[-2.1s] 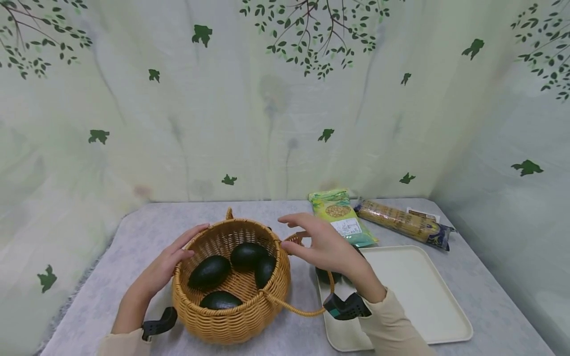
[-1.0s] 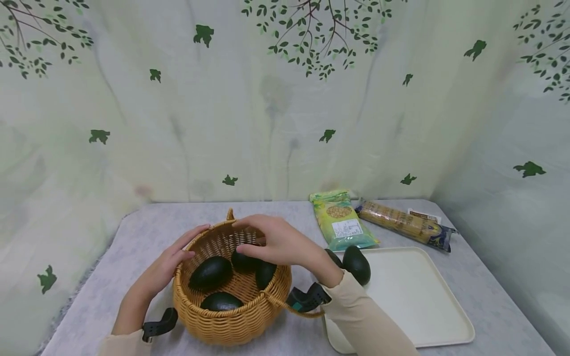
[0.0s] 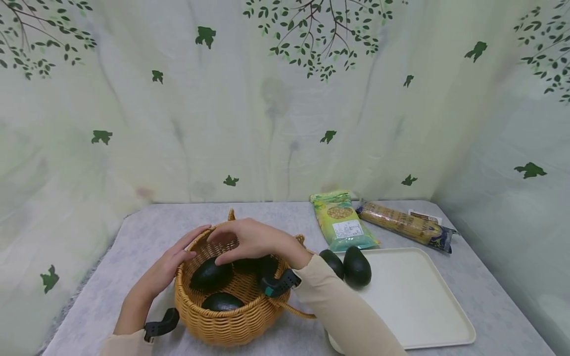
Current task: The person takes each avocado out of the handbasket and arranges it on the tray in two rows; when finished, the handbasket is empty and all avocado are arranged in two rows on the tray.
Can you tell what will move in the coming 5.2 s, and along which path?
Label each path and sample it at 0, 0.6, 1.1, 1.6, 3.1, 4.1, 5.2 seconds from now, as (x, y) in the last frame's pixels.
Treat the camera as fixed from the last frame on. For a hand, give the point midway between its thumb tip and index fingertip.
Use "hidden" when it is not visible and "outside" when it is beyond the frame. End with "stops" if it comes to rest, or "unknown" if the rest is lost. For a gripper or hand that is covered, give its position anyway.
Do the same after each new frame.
dark green avocado: (248, 264) (248, 264) (248, 264) (248, 264) (237, 267) (235, 274) (233, 271)
right hand: (204, 251) (206, 258) (206, 256) (208, 259) (221, 266) stops

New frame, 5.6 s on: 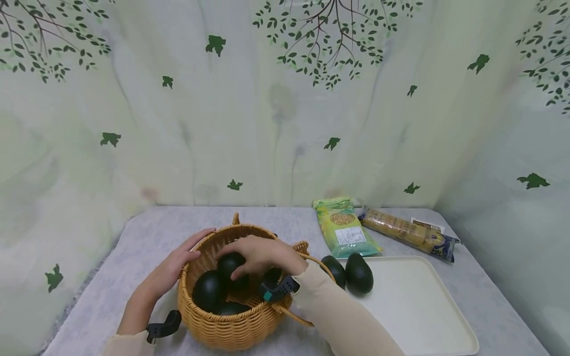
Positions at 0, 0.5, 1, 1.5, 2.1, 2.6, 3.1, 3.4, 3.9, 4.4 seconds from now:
dark green avocado: (232, 270) (229, 273) (236, 270) (243, 271) (253, 269) (264, 269) (273, 263) (285, 261) (306, 260) (323, 260)
right hand: (215, 268) (213, 270) (222, 264) (233, 264) (245, 260) (256, 260) (266, 254) (277, 253) (296, 252) (314, 253)

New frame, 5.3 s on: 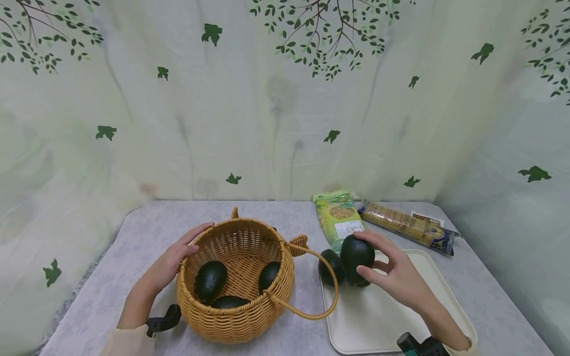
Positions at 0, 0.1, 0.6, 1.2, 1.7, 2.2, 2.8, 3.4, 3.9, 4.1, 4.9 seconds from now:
dark green avocado: (357, 258) (360, 259) (376, 261) (386, 260) (390, 258) (385, 262) stops
right hand: (346, 250) (349, 250) (366, 250) (375, 251) (381, 251) (376, 254) (374, 252) (376, 252) (378, 251) (378, 250) (368, 235)

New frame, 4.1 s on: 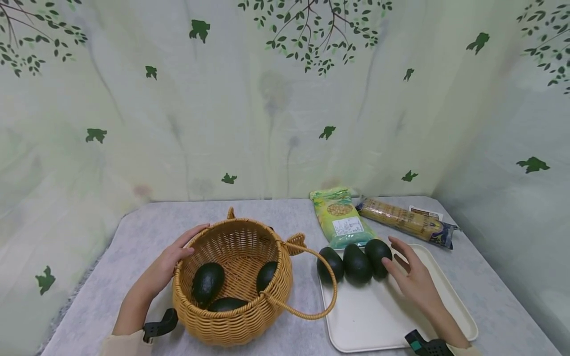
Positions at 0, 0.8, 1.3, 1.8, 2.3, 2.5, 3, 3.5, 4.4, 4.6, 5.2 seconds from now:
right hand: (377, 246) (365, 233) (339, 225) (313, 224) (284, 223) (275, 224) (252, 228) (232, 235) (210, 249) (205, 253) (198, 260)

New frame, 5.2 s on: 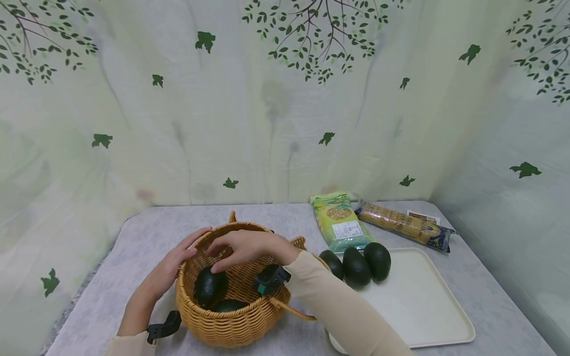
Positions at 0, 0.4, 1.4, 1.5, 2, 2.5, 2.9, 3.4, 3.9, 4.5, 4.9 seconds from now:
dark green avocado: (211, 286) (211, 285) (210, 286) (210, 286) (213, 289) (216, 291) (218, 293) (217, 295) (217, 294) (219, 296) (215, 292)
right hand: (201, 262) (202, 263) (204, 272) (205, 274) (205, 273) (208, 278) (208, 280) (209, 285) (208, 287) (209, 286) (205, 280)

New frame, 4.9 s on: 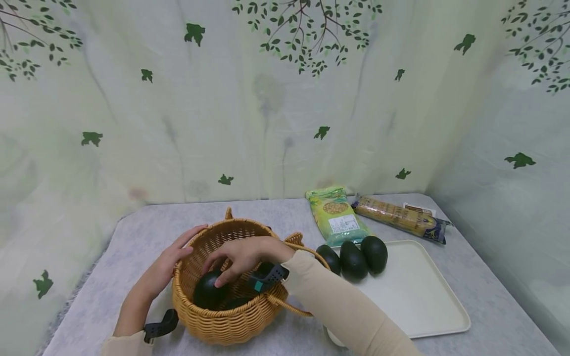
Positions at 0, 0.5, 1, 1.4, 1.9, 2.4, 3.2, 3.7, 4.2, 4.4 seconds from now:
dark green avocado: (211, 291) (211, 284) (214, 275) (220, 269) (233, 263) (254, 256) (285, 260) (307, 265) (328, 269) (336, 270)
right hand: (201, 279) (202, 272) (207, 265) (215, 260) (229, 253) (253, 246) (288, 250) (310, 255) (332, 260) (340, 260)

